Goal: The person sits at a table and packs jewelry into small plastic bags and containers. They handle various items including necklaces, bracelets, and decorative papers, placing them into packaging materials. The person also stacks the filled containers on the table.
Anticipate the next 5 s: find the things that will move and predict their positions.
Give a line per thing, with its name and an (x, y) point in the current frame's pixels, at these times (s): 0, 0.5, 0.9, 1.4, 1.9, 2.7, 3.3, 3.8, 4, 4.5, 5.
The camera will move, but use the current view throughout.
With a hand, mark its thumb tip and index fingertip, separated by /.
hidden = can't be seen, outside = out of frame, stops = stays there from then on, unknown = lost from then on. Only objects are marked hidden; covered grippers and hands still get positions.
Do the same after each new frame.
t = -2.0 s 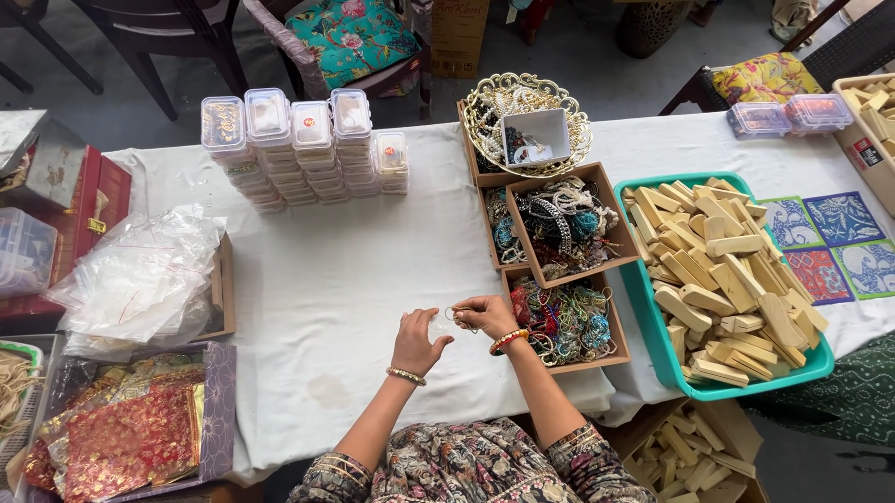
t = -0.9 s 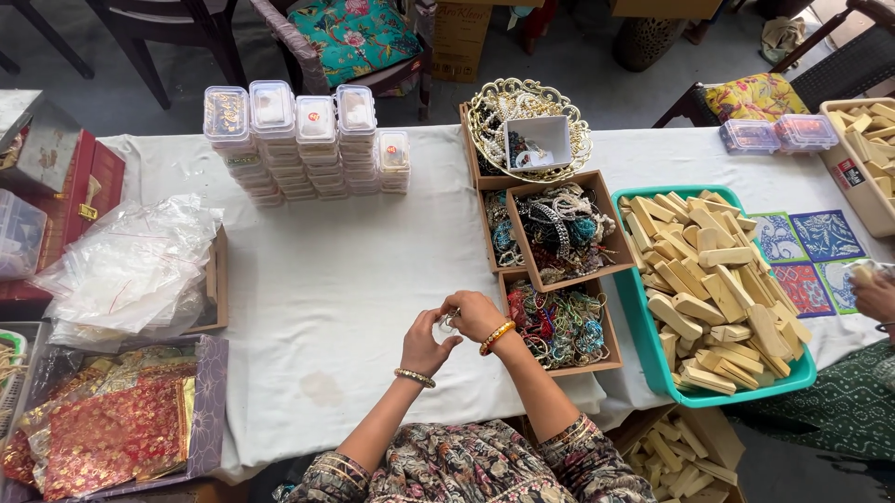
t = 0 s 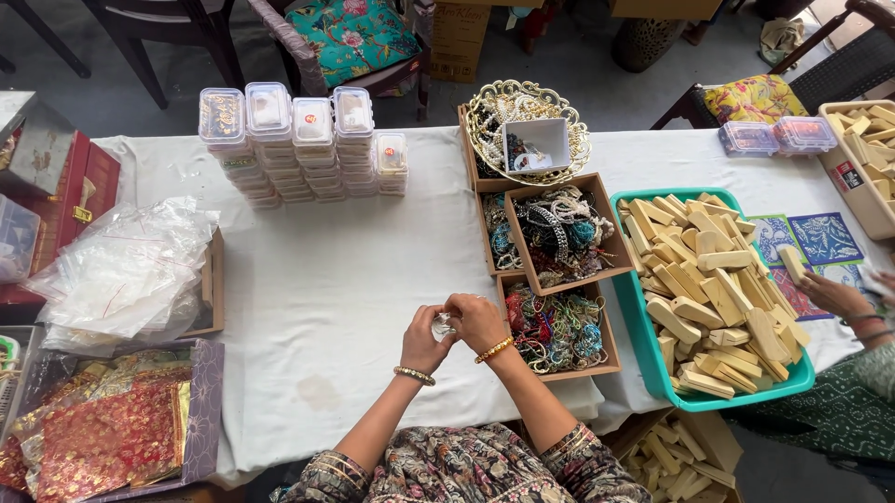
small clear zip bag: (442, 327) (444, 325) (441, 331) (443, 324) (441, 318) (435, 324) (434, 311) (434, 316) (428, 332) (415, 328) (424, 339)
metal hoop earrings: (443, 326) (442, 330) (441, 334) (441, 331) (439, 324) (432, 331) (432, 320) (435, 324) (427, 336) (413, 330) (424, 345)
left hand: (458, 334)/(446, 310) (443, 330)/(444, 289) (445, 338)/(441, 284) (444, 322)/(439, 299) (430, 304)/(433, 308) (430, 302)/(434, 306) (425, 299)/(428, 300) (426, 304)/(426, 304) (402, 305)/(426, 312) (418, 324)/(409, 306) (419, 329)/(419, 331)
right hand: (451, 316)/(449, 311) (448, 326)/(444, 322) (449, 325)/(447, 320) (449, 330)/(445, 316) (441, 323)/(448, 305) (436, 332)/(440, 320) (445, 314)/(447, 290) (437, 319)/(437, 316) (433, 333)/(432, 330) (426, 323)/(425, 320) (426, 330)/(429, 328)

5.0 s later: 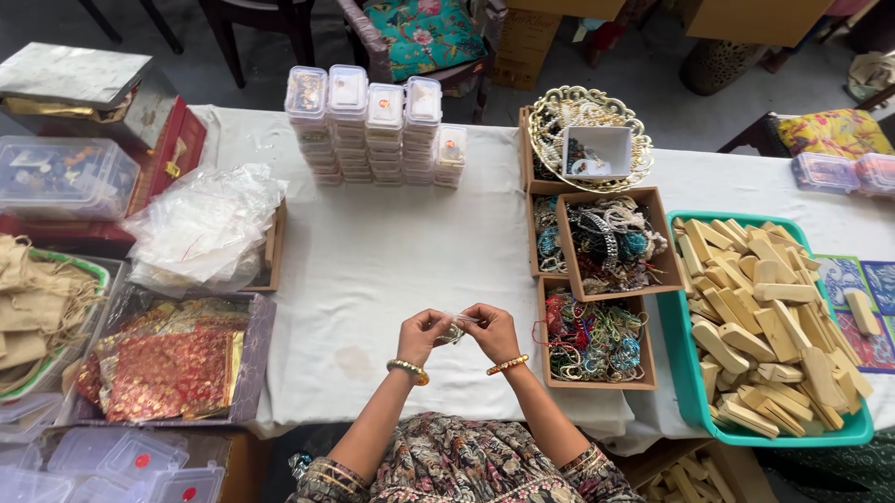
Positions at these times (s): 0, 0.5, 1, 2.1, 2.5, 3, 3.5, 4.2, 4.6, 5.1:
small clear zip bag: (453, 328) (439, 315) (441, 309) (428, 307) (452, 309) (457, 337) (465, 356) (463, 351) (469, 349) (470, 341)
metal hoop earrings: (453, 334) (439, 318) (441, 316) (428, 313) (449, 312) (455, 341) (463, 360) (461, 355) (467, 354) (468, 347)
left hand: (449, 319)/(449, 321) (430, 302)/(437, 299) (429, 299)/(434, 300) (416, 303)/(414, 290) (391, 324)/(388, 316) (212, 349)/(210, 327) (223, 315)/(216, 329) (210, 309)/(200, 307) (222, 309)/(220, 303) (222, 270)/(228, 257)
right hand: (457, 320)/(460, 319) (593, 388)/(564, 336) (581, 338)/(571, 313) (427, 307)/(424, 295) (447, 309)/(450, 298) (452, 341)/(450, 332) (461, 360)/(459, 350) (460, 355)/(458, 345) (465, 353)/(462, 344) (465, 346)/(463, 336)

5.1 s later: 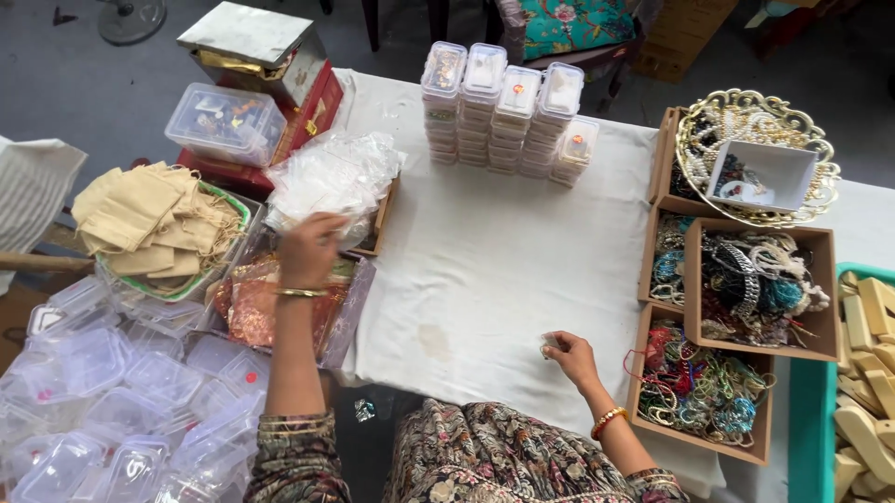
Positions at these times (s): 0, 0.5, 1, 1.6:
white and gold patterned pouch: (333, 240) (531, 317) (484, 296) (486, 298)
left hand: (340, 230)/(347, 219) (512, 293)/(540, 268) (515, 339)/(514, 325) (506, 328)/(505, 328)
right hand: (544, 348)/(543, 338) (562, 351)/(561, 337) (558, 350)/(560, 342) (542, 355)/(542, 346)

